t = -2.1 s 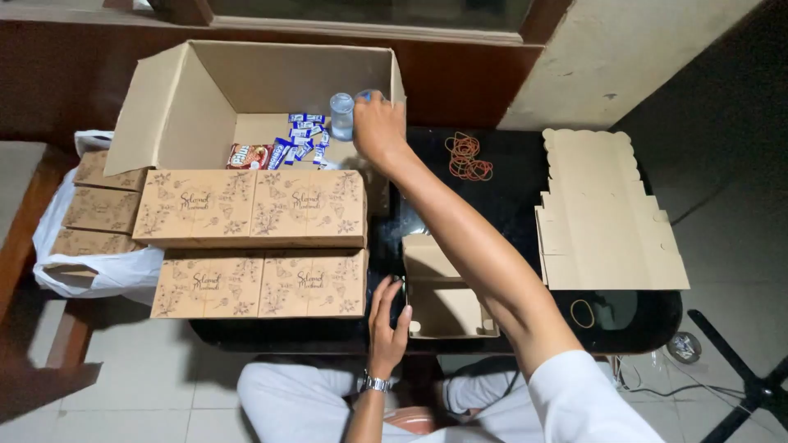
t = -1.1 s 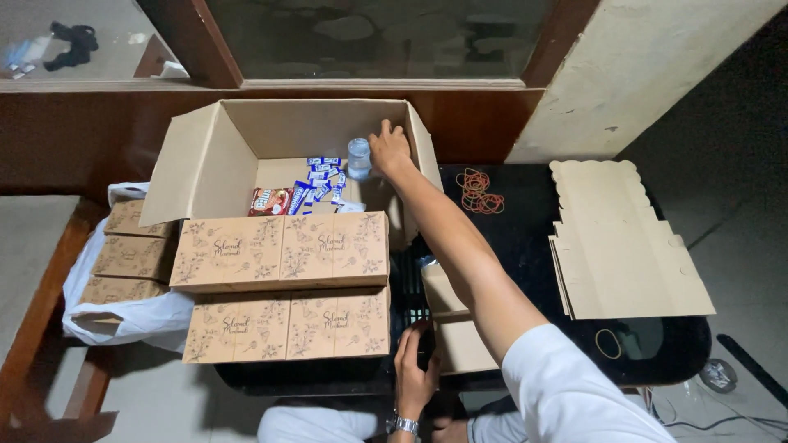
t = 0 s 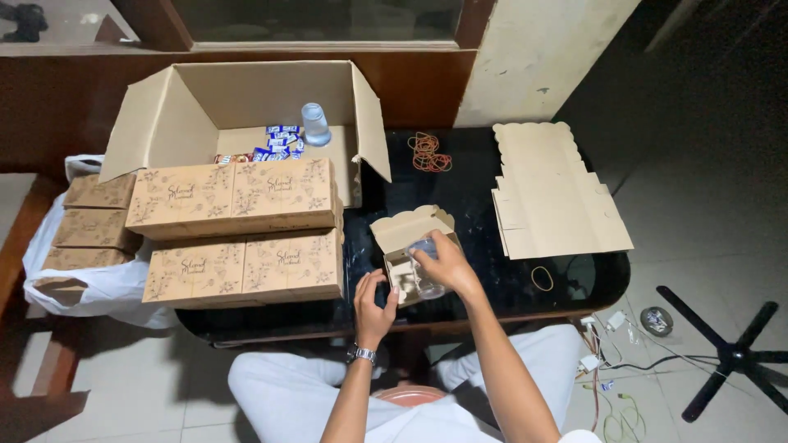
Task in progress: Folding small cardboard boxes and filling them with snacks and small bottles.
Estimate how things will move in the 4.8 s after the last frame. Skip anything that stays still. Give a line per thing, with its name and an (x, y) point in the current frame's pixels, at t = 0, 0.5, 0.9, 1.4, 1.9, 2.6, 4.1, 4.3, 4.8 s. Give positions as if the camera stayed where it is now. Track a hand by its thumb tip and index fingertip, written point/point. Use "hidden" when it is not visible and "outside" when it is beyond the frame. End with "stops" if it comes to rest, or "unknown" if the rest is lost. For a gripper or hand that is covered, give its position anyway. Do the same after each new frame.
small printed cardboard box: (414, 261) (418, 255) (421, 263) (413, 263) (400, 253) (401, 251) (418, 249) (423, 254) (420, 257)
clear plastic water cup: (426, 267) (405, 270) stops
red Pilus snack packet: (232, 159) (232, 159) (232, 159) (232, 159) (226, 163) (233, 152) (324, 87) (435, 175) (446, 253)
left hand: (397, 285)/(389, 282) (394, 284)/(385, 274) (388, 281)/(382, 267) (400, 287)/(376, 260) (404, 285)/(378, 252) (409, 279)/(385, 250) (408, 281)/(385, 255) (413, 287)/(387, 259) (410, 291)/(389, 262)
right hand: (411, 255)/(420, 244) (389, 267)/(410, 244) (407, 281)/(414, 252) (350, 171)/(362, 163) (270, 197)/(237, 193) (243, 174)/(237, 161) (337, 96)/(341, 87) (433, 185)/(454, 172) (440, 262)/(444, 245)

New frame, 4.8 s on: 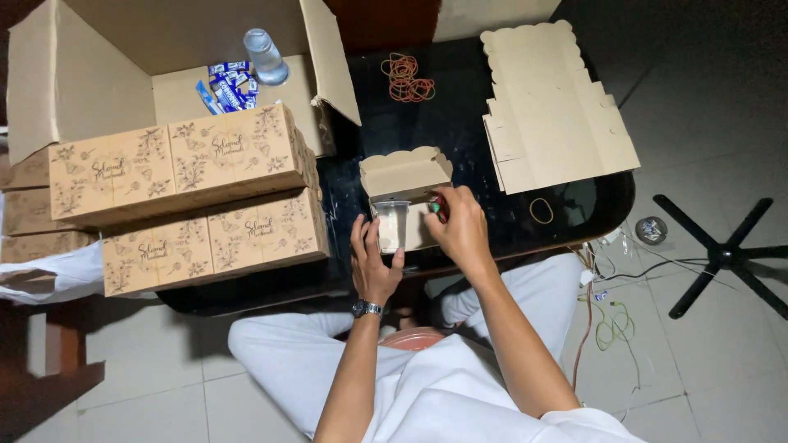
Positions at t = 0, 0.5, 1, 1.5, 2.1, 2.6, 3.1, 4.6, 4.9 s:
small printed cardboard box: (409, 212) (410, 213) (411, 214) (412, 212) (414, 208) (415, 206) (417, 205) (393, 205) (411, 203)
clear plastic water cup: (393, 225) (423, 224) (425, 223) (436, 212) stops
red Pilus snack packet: (438, 204) (454, 204) (438, 203) (422, 239) (386, 227) (392, 217) (405, 214) (404, 222) (404, 222)
dark blue snack bar: (227, 95) (227, 95) (227, 95) (227, 95) (227, 95) (227, 95) (227, 95) (224, 87) (185, 11)
right hand: (432, 216)/(435, 195) (457, 216)/(464, 209) (436, 214)/(442, 210) (416, 228)/(434, 232) (387, 237)/(397, 229) (389, 239)/(389, 226) (398, 242)/(390, 221) (250, 95)/(233, 80) (219, 51)/(189, 9)

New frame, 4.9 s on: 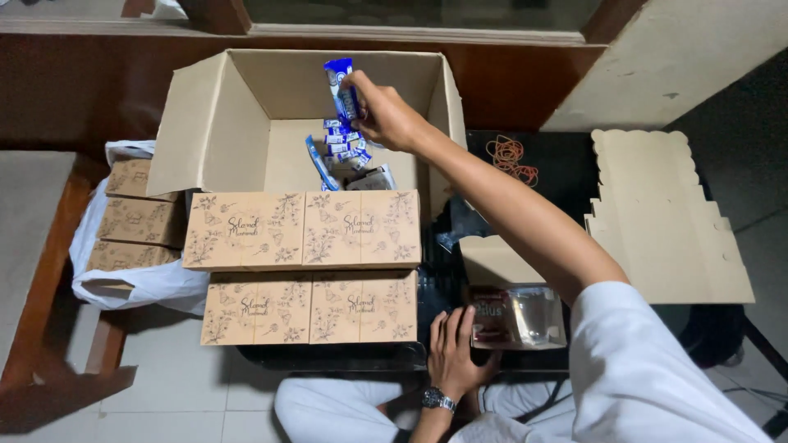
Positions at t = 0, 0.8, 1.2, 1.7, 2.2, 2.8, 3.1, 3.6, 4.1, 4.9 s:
dark blue snack bar: (343, 91) (512, 320) (482, 321) stops
light blue snack stick: (319, 162) (319, 162) (319, 162) (319, 162) (315, 160) (345, 68) (535, 236) (492, 317) (480, 305) (493, 313)
left hand: (501, 350)/(472, 307) (502, 354)/(474, 311) (503, 356)/(477, 310) (503, 361)/(473, 311) (501, 354)/(476, 313) (504, 354)/(472, 314) (503, 357)/(475, 313) (503, 356)/(475, 314) (499, 356)/(474, 317) (467, 287)/(453, 273)
right hand: (357, 125)/(346, 87) (525, 346)/(511, 304) (491, 340)/(482, 299) (500, 318)/(487, 282) (329, 187)/(317, 171) (364, 97)/(349, 91) (530, 283)/(548, 249) (520, 341)/(516, 332) (498, 319)/(499, 315) (556, 258)/(565, 253)

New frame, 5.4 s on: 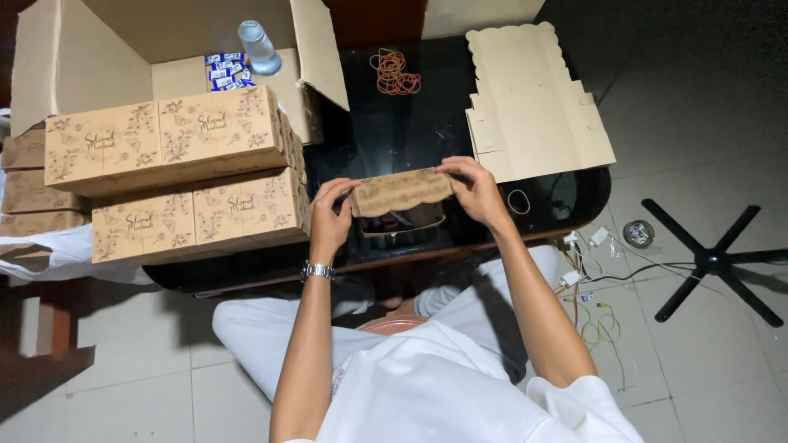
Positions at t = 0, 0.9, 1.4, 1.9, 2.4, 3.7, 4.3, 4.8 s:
red rubber band: hidden hidden hidden hidden hidden hidden (412, 81) (435, 102)
left hand: (344, 200)/(358, 180) (367, 215)/(348, 209) (368, 222)/(345, 195) (387, 188)/(366, 165) (383, 185)/(349, 161) (337, 192)/(342, 178) (347, 199)/(356, 188) (335, 194)/(342, 180)
right hand: (449, 180)/(438, 167) (437, 209)/(441, 205) (433, 213)/(443, 183) (405, 182)/(413, 160) (409, 184)/(432, 153) (440, 144)/(438, 140) (407, 94)/(406, 93) (434, 113)/(433, 108)

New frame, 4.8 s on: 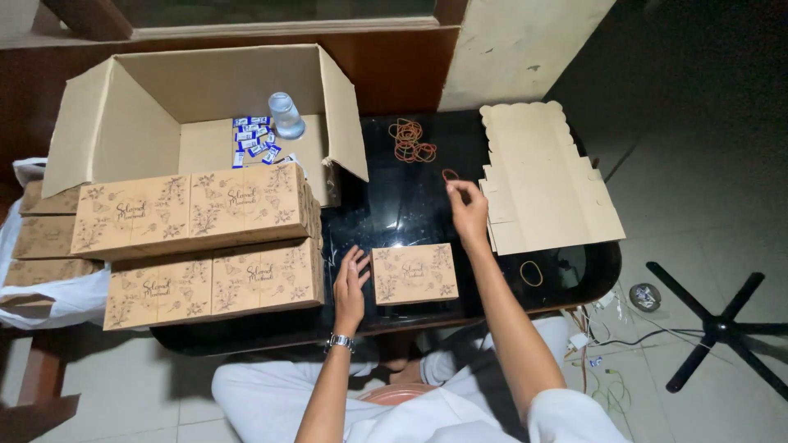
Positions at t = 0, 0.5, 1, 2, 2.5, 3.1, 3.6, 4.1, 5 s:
small printed cardboard box: (414, 273) (414, 273) (414, 273) (416, 276) (422, 279) (417, 280) (412, 282) (416, 294) (416, 284)
red rubber band: (451, 177) (425, 357) outside hidden hidden hidden hidden hidden (417, 273)
left hand: (351, 264)/(357, 248) (393, 348)/(404, 366) (399, 409)/(407, 384) (440, 304)/(458, 239) (446, 311)/(466, 245) (446, 310)/(463, 240) (442, 320)/(464, 250) (439, 331)/(472, 276) (472, 338)/(461, 295)
right hand: (450, 188)/(449, 182) (446, 350)/(443, 350) outside (463, 250)/(453, 243) (461, 255)/(452, 244) (464, 261)/(445, 265) (459, 241)/(425, 250) (427, 251)/(409, 254) (408, 266)/(406, 257)

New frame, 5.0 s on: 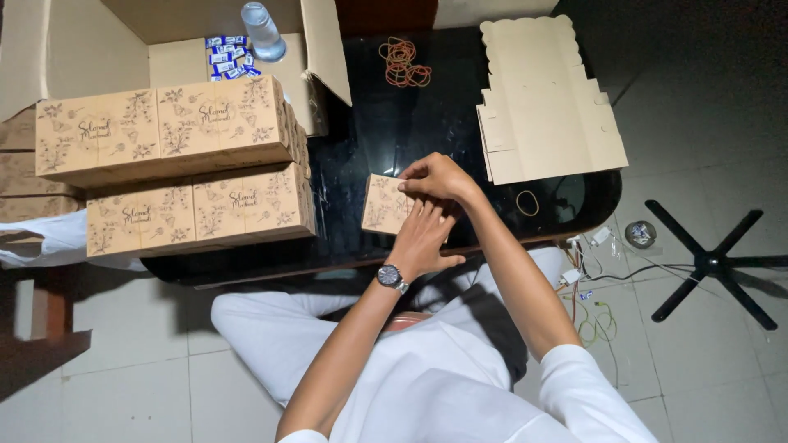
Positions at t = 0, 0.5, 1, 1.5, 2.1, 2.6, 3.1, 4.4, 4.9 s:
small printed cardboard box: (406, 208) (407, 211) (413, 210) (413, 210) (413, 211) (418, 214) (154, 221) (106, 209) (108, 210)
red rubber band: (408, 197) (406, 210) (412, 213) stops
left hand: (464, 261)/(453, 219) (392, 240)/(389, 181) (403, 240)/(383, 187) (401, 231)/(384, 190) (401, 228)/(372, 188) (385, 232)/(375, 207) (100, 261)/(79, 234) (50, 226)/(54, 206) (31, 303)/(22, 278)
right hand: (399, 191)/(397, 183) (402, 186)/(401, 177) (418, 246)/(419, 249) (411, 243)/(413, 241) (417, 247)/(419, 255) (450, 223)/(451, 216) (218, 252)/(228, 195) (172, 245)/(170, 199) (458, 154)/(472, 141)

